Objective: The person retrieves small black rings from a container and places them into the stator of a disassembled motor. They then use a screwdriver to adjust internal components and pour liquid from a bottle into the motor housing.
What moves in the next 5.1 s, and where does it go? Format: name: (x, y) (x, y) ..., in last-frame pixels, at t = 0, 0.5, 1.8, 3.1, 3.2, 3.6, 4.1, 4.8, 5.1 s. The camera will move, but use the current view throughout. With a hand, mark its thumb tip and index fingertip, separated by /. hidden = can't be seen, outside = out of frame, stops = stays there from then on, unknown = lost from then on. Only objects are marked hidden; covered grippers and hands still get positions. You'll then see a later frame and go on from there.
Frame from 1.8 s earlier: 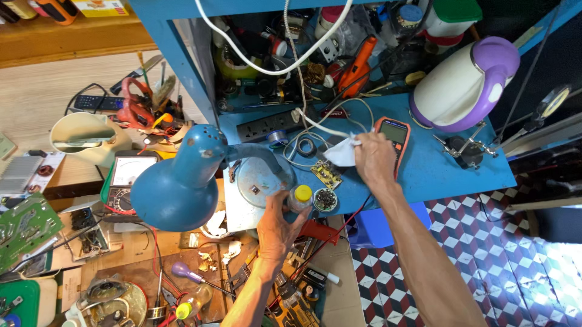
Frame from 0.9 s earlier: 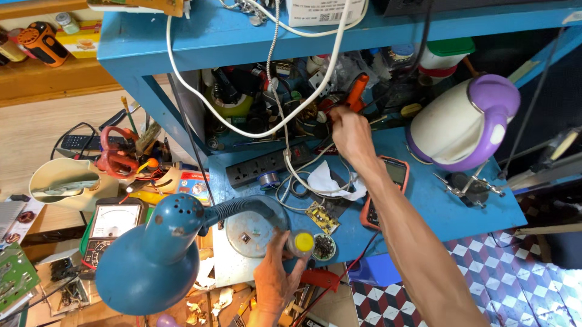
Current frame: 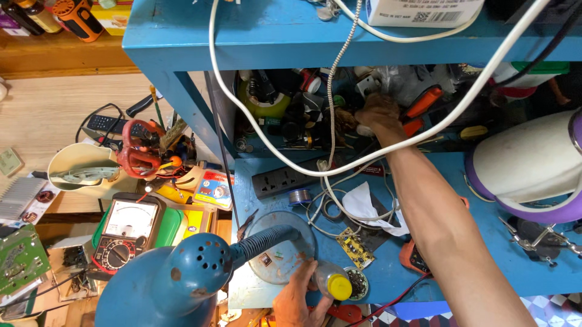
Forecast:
white pill bottle with red label and flip lid: (367, 127) (439, 214) outside outside outside outside outside outside outside
left hand: (331, 297)/(311, 263) (334, 297)/(315, 263) outside outside outside outside outside outside outside
right hand: (364, 112)/(371, 105) (442, 210)/(466, 197) outside outside outside outside outside outside outside

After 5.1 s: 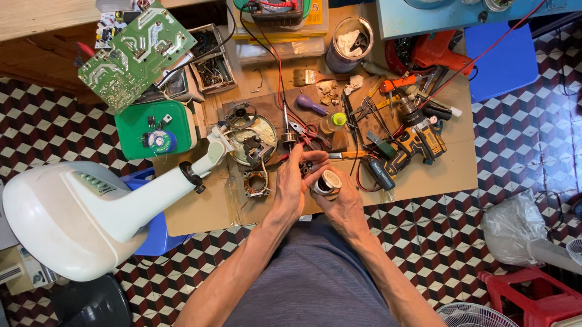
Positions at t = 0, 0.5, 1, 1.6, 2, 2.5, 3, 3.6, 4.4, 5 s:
white pill bottle with red label and flip lid: (326, 184) (357, 142) (348, 133) stops
handful of small black rings: (306, 168) (303, 166) (320, 163) (328, 164) (327, 163) (328, 167) (329, 168) (322, 167) (317, 169) (313, 170)
left hand: (295, 147)/(319, 156) (292, 145)/(316, 142) (309, 142)/(333, 138) (316, 143)/(340, 137) (315, 142)/(339, 137) (318, 140)/(340, 146) (320, 141)/(344, 144) (323, 148)/(337, 148) (324, 150)/(333, 151) (313, 149)/(326, 150)
right hand: (314, 195)/(326, 169) (344, 147)/(363, 132) (349, 169)/(352, 161) (337, 167)/(342, 160) (340, 164)/(342, 159) (336, 159)/(336, 149) (332, 161)/(335, 156) (350, 155)/(342, 158) (347, 150)/(341, 150) (344, 146)/(340, 149)

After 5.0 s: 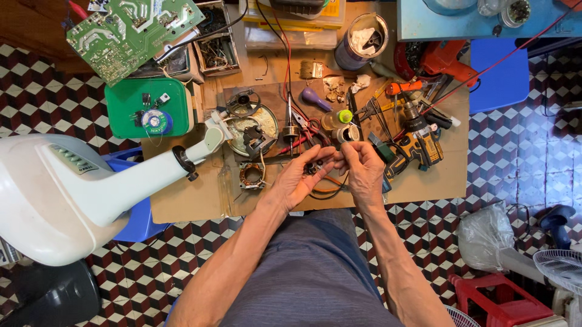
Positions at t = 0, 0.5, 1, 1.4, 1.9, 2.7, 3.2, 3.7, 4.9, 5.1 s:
handful of small black rings: (312, 167) (307, 159) (311, 156) (312, 155) (310, 157) (309, 158) (274, 133) (292, 155) (236, 158) (235, 161)
left hand: (314, 145)/(327, 148) (297, 136)/(321, 136) (293, 132)/(324, 131) (284, 127)/(326, 130) (285, 128)/(326, 133) (283, 129)/(325, 132) (252, 107)/(288, 111) (274, 124)/(310, 134) (210, 134)/(243, 132) (209, 137)/(242, 135)
right hand: (347, 146)/(342, 148) (339, 155)/(336, 154) (320, 168)/(321, 161) (318, 166)/(321, 160) (322, 161)/(325, 152) (325, 162)/(330, 154) (338, 157)/(335, 154) (334, 158)/(327, 159) (340, 177)/(338, 171) (335, 171)/(330, 169)

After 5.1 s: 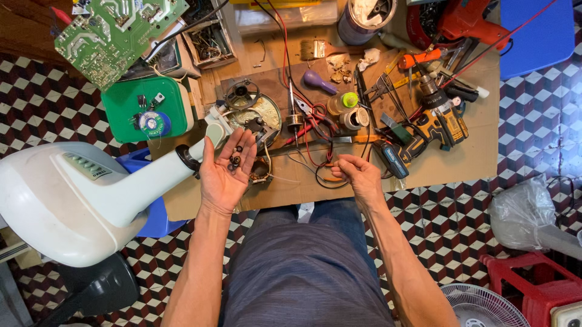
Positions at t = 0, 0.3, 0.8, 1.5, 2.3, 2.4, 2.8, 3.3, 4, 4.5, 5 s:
handful of small black rings: (235, 161) (250, 166) (249, 172) (253, 174) (321, 95) (340, 77) (386, 23) (381, 9) (377, 25) (372, 44) (353, 81)
small thin washer: hidden hidden hidden (315, 136) hidden hidden hidden hidden hidden (389, 35) (389, 59)
left hand: (205, 138)/(239, 133) (221, 144)/(256, 139) (224, 150)/(259, 146) (227, 152)/(262, 147) (288, 62)/(335, 59) (306, 41)/(357, 37) outside outside outside (349, 8)/(392, 7) (378, 57)/(386, 61)
right hand: (343, 161)/(339, 157) (307, 125)/(305, 131) (327, 142)/(322, 141) (324, 136)/(316, 137) (370, 123)/(366, 117) (391, 104)/(385, 100) (412, 30)/(407, 27) (398, 19)/(395, 7) (385, 32)/(385, 23) (396, 35)/(386, 42) (400, 56)/(389, 63)

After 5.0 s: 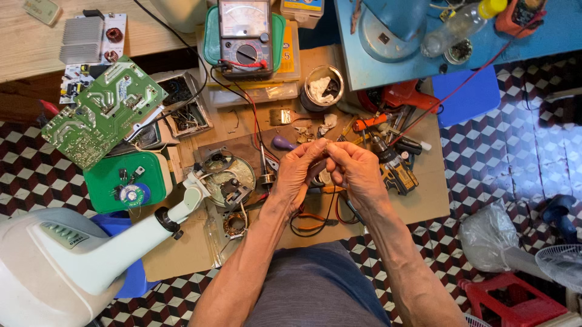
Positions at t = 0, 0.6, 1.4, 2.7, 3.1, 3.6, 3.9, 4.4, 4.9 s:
white pill bottle with red label and flip lid: (323, 178) (320, 179) (294, 204) (247, 202) (250, 200) (254, 198) (248, 205) (288, 187) (298, 190)
handful of small black rings: (303, 159) (290, 192) (271, 214) hidden hidden hidden hidden hidden hidden
left hand: (318, 144)/(325, 144) (286, 172)/(295, 173) (256, 200)/(268, 199) (199, 217)/(217, 211) (210, 217)/(224, 211) (191, 207)/(203, 209) (215, 196)/(229, 194) (260, 173)/(270, 175) (277, 170)/(279, 171)
right hand: (332, 146)/(326, 149) (331, 193)/(340, 177) (323, 212)/(322, 215) (277, 212)/(277, 219) (278, 206)/(278, 213) (283, 202)/(285, 211) (290, 209)/(290, 219) (295, 229)/(296, 197) (300, 228)/(308, 196)

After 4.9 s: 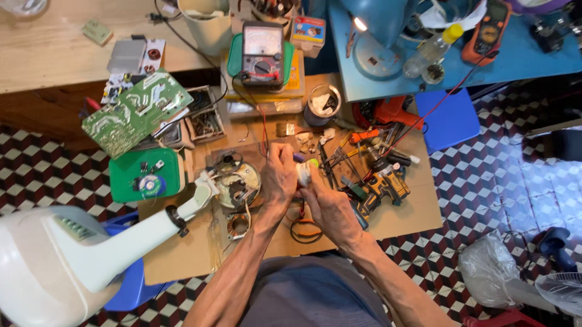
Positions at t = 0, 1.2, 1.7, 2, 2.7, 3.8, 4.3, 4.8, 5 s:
white pill bottle with red label and flip lid: (304, 174) (385, 79) (370, 72) stops
left hand: (287, 147)/(288, 153) (310, 118)/(316, 121) (284, 202)/(287, 203) (285, 202)/(286, 202) (252, 201)/(253, 199) (256, 198)/(262, 200) (256, 207)/(262, 208) (247, 203)/(253, 205) (249, 201)/(256, 199)
right hand: (305, 192)/(312, 163) (386, 81)/(395, 62) (384, 103)/(380, 98) (341, 185)/(333, 183) (292, 189)/(290, 190) (273, 190)/(269, 187) (276, 182)/(272, 197) (266, 189)/(263, 204) (262, 189)/(260, 209)

